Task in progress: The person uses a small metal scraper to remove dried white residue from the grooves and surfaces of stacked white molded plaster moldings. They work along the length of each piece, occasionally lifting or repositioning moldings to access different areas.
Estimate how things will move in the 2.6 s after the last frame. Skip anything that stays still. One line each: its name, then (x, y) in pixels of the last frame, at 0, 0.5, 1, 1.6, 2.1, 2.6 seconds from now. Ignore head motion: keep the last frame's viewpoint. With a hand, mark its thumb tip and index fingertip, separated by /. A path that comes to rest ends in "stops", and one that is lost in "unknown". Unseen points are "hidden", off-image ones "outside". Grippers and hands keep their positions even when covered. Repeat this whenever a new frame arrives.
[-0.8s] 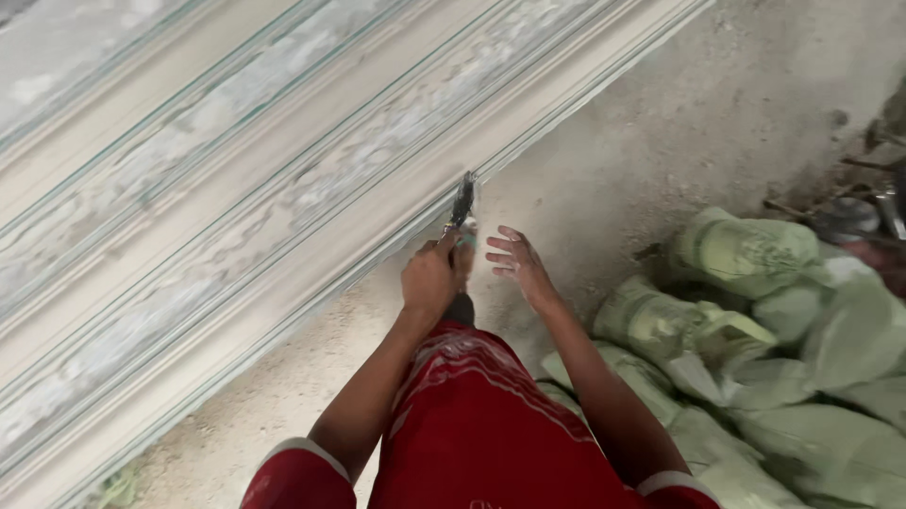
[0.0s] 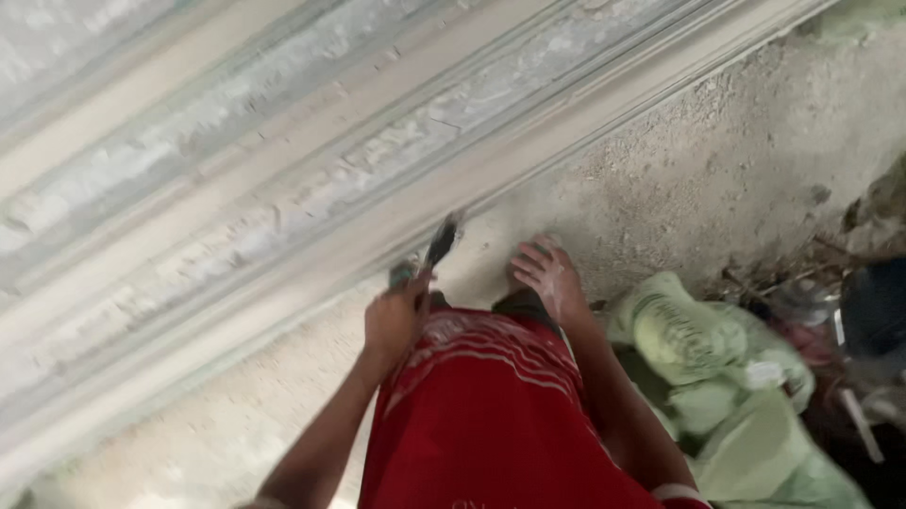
small metal scraper: (440, 246) (477, 236) (569, 178) (693, 94) (682, 109) (864, 21)
left hand: (432, 289)/(440, 269) (470, 284)/(479, 265) (561, 221)/(566, 207) (681, 142)/(681, 123) (684, 148)/(683, 132) (856, 66)/(850, 45)
right hand: (549, 241)/(534, 237) (629, 185)/(605, 185) (627, 184)/(603, 183) (740, 131)/(704, 135) (863, 31)/(809, 45) outside/(878, 18)

